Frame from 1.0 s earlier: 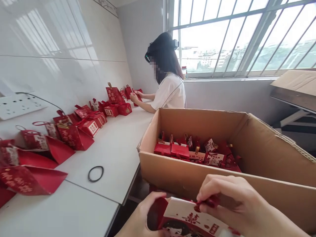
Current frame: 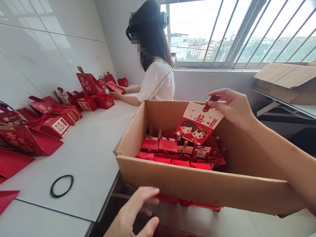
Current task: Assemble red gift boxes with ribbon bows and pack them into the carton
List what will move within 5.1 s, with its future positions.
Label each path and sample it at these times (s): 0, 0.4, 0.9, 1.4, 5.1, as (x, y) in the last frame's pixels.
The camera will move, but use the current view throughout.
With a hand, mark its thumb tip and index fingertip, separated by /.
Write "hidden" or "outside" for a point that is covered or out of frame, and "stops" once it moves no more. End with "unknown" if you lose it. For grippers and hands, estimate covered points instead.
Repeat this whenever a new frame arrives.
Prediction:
red and cream gift box with cartoon couple: (198, 124) (204, 142) (171, 120) (194, 132) hidden
left hand: (152, 214)/(158, 191) (187, 156)/(181, 134) (181, 140)/(170, 126) (152, 169)/(151, 160) unknown
right hand: (206, 102)/(208, 97) (223, 95)/(227, 89) (184, 133)/(174, 127) (202, 132)/(197, 119) (103, 106)/(103, 99)

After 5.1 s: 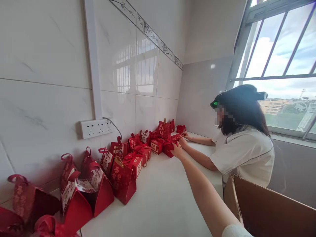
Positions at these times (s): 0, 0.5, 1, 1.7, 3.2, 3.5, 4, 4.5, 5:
red gift box with ribbon bow: (170, 148) (171, 156) outside hidden hidden hidden hidden hidden hidden
right hand: (171, 151)/(173, 144) (172, 155)/(176, 148) outside/(122, 173) unknown

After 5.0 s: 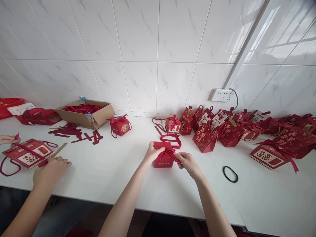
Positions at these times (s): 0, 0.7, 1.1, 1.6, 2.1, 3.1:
red gift box with ribbon bow: (163, 155) (163, 155) (163, 155) (164, 156) (163, 156) (173, 145)
left hand: (165, 147)/(158, 143) (166, 147)/(158, 143) (166, 147)/(158, 143) (166, 148)/(158, 143) (154, 145)/(151, 144) (156, 153)/(156, 155)
right hand: (173, 152)/(178, 161) (172, 154)/(176, 153) (173, 149)/(173, 150) (172, 146)/(171, 153) (182, 146)/(173, 144) (189, 141)/(170, 142)

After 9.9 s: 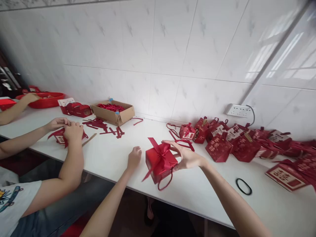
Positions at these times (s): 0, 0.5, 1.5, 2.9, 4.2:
red gift box with bow, gold emblem and cord handles: (160, 163) (178, 180) (191, 179) stops
left hand: (141, 151)/(141, 149) (168, 171)/(170, 169) (186, 167)/(182, 172) (177, 170)/(173, 181) (190, 174)/(181, 161)
right hand: (172, 170)/(161, 141) (201, 172)/(198, 167) (201, 175)/(205, 186) (202, 177)/(206, 190) (200, 193)/(204, 207)

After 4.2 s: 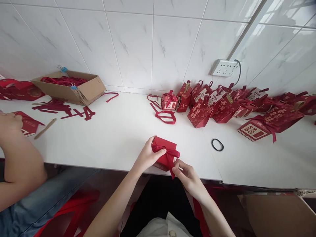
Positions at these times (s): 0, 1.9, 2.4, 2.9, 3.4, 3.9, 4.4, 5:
red gift box with bow, gold emblem and cord handles: (164, 154) (163, 165) (163, 165) (161, 159) (164, 157) (167, 134) (169, 127) (169, 128)
left hand: (165, 148)/(158, 136) (16, 222)/(2, 206) (129, 183)/(132, 174) (151, 150)/(147, 156) (149, 160)/(150, 160) (163, 135)/(163, 128) (163, 125)/(161, 125) (161, 125)/(159, 127)

